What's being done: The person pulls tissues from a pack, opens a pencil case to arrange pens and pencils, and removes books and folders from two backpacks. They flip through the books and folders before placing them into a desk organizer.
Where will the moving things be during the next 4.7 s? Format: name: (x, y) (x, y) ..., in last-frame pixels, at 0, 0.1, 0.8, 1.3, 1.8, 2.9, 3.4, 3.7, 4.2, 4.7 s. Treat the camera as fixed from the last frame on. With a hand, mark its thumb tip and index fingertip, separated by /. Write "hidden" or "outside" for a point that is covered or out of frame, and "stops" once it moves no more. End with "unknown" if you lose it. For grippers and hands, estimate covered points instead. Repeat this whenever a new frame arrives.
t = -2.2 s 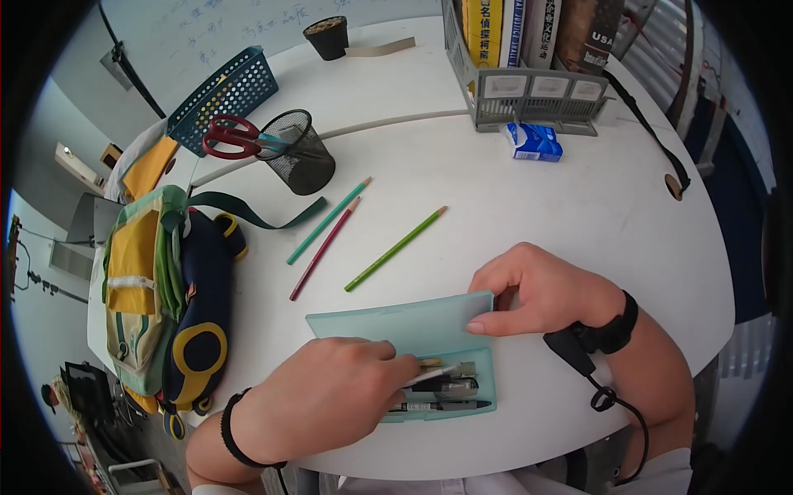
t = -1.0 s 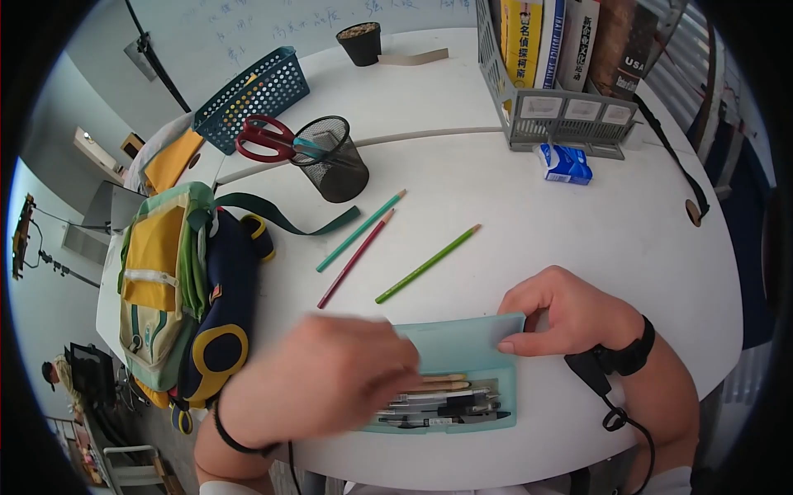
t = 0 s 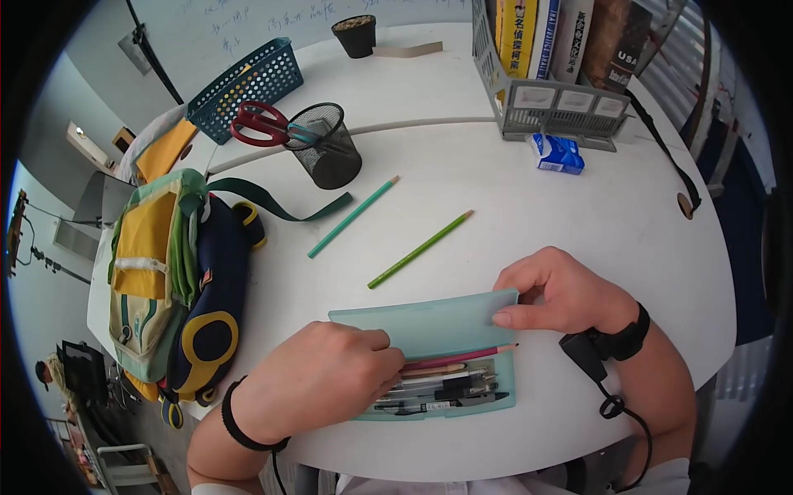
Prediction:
lime green pencil: (420, 249) (420, 249) (420, 249) (402, 208) (431, 367) stops
teal pencil: (353, 217) (353, 217) (353, 217) (353, 217) (353, 217) (352, 198) (354, 205) (362, 217) (439, 362) (418, 370)
left hand: (386, 376)/(381, 371) (379, 376)/(374, 372) (351, 262)/(340, 232) (358, 247)/(347, 240) (378, 382)/(374, 373) (320, 236)/(309, 220) (336, 221)/(338, 200) (338, 228)/(336, 215) (407, 385)/(413, 373) (341, 328)/(319, 314)
right hand: (495, 321)/(506, 320) (495, 322)/(505, 321) (501, 331)/(497, 324) (495, 328)/(512, 324) (495, 326)/(507, 323) (494, 330)/(509, 325) (494, 323)/(501, 320) (490, 315)/(509, 317) (493, 297)/(515, 312) (503, 292)/(490, 309)

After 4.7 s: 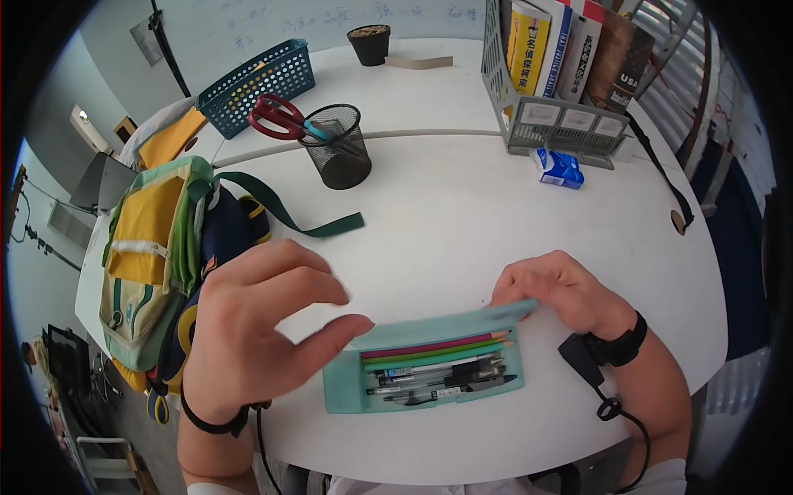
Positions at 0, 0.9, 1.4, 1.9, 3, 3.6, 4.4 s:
translucent teal pencil case: (424, 365) (424, 365) (408, 327) (403, 328) (403, 328) (424, 204) (429, 153)
blue tissue pack: (560, 168) (560, 168) (544, 220) (440, 321) (433, 324) (461, 191) (455, 139)
left hand: (357, 318)/(337, 301) (358, 396)/(367, 356) (350, 362)/(345, 318) (362, 347)/(368, 329) (300, 337)/(304, 296) (306, 337)/(309, 289) (303, 261)/(288, 188)
right hand: (512, 291)/(496, 310) (560, 209)/(569, 144) (534, 262)/(539, 217) (454, 357)/(458, 286) (459, 368)/(432, 290) (470, 231)/(441, 154) (458, 162)/(443, 83)

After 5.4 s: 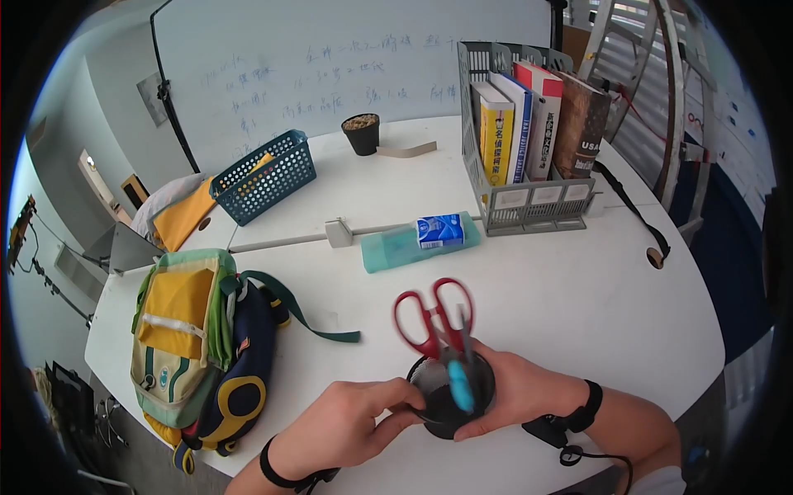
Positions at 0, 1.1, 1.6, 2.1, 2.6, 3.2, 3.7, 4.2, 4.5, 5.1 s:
black mesh pen cup: (451, 394) (515, 352) (488, 377) (489, 369) (486, 368) (484, 362) (486, 358) (471, 383) (462, 392) (458, 391)
red-handled scissors: (444, 340) (382, 359) stops
small blue-handled scissors: (460, 381) (372, 424) (373, 434) (391, 400) (372, 385) (386, 386) (386, 381) (397, 401) (409, 411) (423, 416)
grey pencil: (466, 340) (412, 325) stops
left hand: (411, 422)/(410, 406) (372, 439)/(364, 430) (352, 442)/(351, 429) (364, 413)/(360, 409) (357, 404)/(348, 383) (363, 402)/(353, 381) (368, 403)/(353, 377) (365, 408)/(362, 399) (385, 409)/(385, 399) (398, 431)/(397, 419)
right hand: (457, 439)/(442, 343) (507, 407)/(491, 309) (493, 423)/(470, 343) (497, 410)/(475, 332) (490, 410)/(471, 331) (494, 390)/(475, 324) (493, 392)/(476, 322) (482, 406)/(455, 343) (471, 417)/(443, 358) (468, 417)/(443, 355)

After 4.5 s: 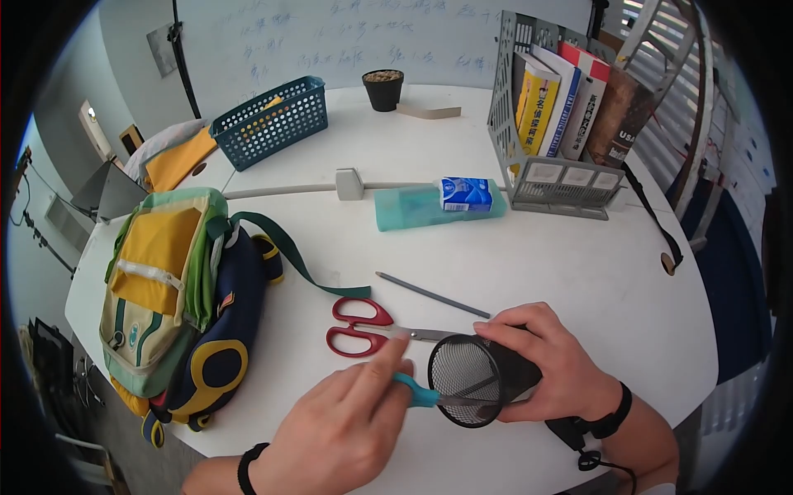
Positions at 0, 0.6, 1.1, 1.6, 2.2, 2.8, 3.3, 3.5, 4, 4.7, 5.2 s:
black mesh pen cup: (483, 377) (480, 376) (476, 379) (487, 378) (495, 363) (495, 361) (505, 346) (508, 341) (502, 350) (502, 357) (510, 350)
red-handled scissors: (389, 332) (389, 332) (389, 332) (389, 332) (374, 346) (357, 363) (362, 329) (356, 327) (379, 359) (435, 353) (438, 364)
small blue-handled scissors: (430, 397) (450, 405) (457, 408) (455, 387) (462, 380) (464, 377) (471, 364) (474, 359) (465, 375) (475, 376) (484, 378)
left hand: (402, 394)/(406, 382) (418, 422)/(419, 408) (431, 433)/(430, 413) (395, 386)/(376, 362) (327, 366)/(341, 341) (321, 375)/(320, 349) (324, 356)/(330, 310) (320, 350)/(325, 305) (333, 384)/(341, 338) (405, 372)/(412, 357) (410, 270)/(407, 253)
right hand: (493, 406)/(476, 336) (490, 407)/(478, 331) (486, 409)/(474, 334) (496, 407)/(486, 331) (501, 406)/(493, 318) (502, 404)/(497, 313) (508, 384)/(507, 299) (511, 375)/(514, 292) (505, 381)/(507, 300) (500, 388)/(504, 309) (510, 386)/(511, 304)

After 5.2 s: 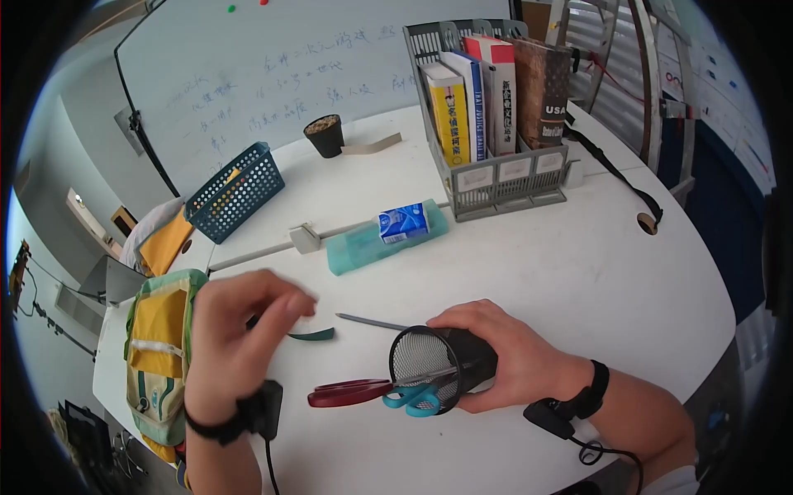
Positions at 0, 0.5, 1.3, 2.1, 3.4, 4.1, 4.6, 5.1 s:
black mesh pen cup: (442, 368) (443, 373) (440, 370) (446, 350) (286, 263) (291, 256) stops
red-handled scissors: (388, 387) (390, 390) (383, 384) (390, 361) (250, 255) (259, 246) stops
small blue-handled scissors: (420, 396) (423, 403) (418, 402) (426, 381) (272, 248) (281, 240) stops
grey pencil: (378, 323) (368, 289) (253, 308) hidden (249, 232) stops
red and navy car-shaped backpack: (211, 358) (211, 358) (211, 358) (211, 358) (211, 358) (211, 358) (211, 358) (214, 380)
left hand: (311, 318)/(312, 304) (341, 330)/(346, 318) (305, 336)/(315, 335) (293, 417)/(304, 425) (296, 265)/(274, 260) (307, 324)/(277, 291) (173, 442)/(155, 419) (192, 465)/(162, 423)
right hand: (455, 400)/(432, 325) (457, 408)/(429, 328) (454, 407)/(427, 328) (452, 399)/(437, 314) (452, 365)/(432, 330) (397, 346)/(381, 304) (348, 313)/(332, 278) (342, 352)/(323, 320)

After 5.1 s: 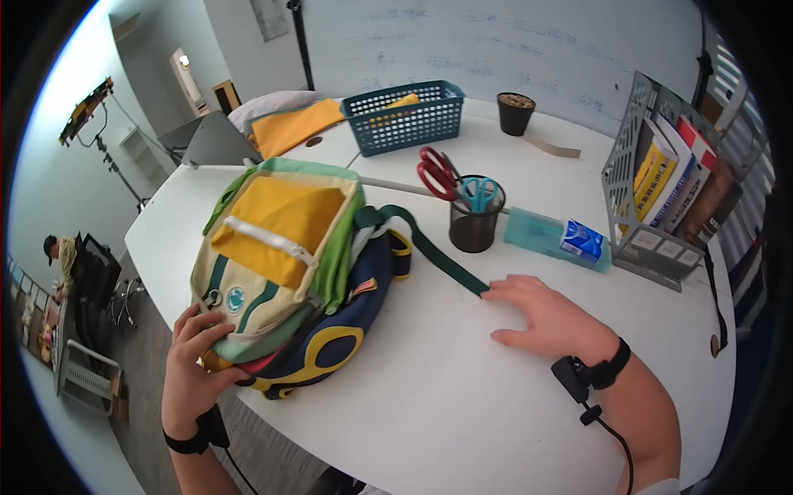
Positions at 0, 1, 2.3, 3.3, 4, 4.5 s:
green, cream and yellow backpack: (275, 250) (287, 264) (588, 391) (564, 396) (579, 418) (591, 412)
red and navy car-shaped backpack: (341, 309) (355, 351) (321, 301) stops
left hand: (242, 386)/(227, 329) (289, 383)/(263, 337) outside outside/(531, 464) outside outside
right hand: (500, 336)/(491, 296) (401, 347)/(399, 288) (656, 380)/(624, 364) (609, 450)/(610, 448) outside outside/(591, 491)

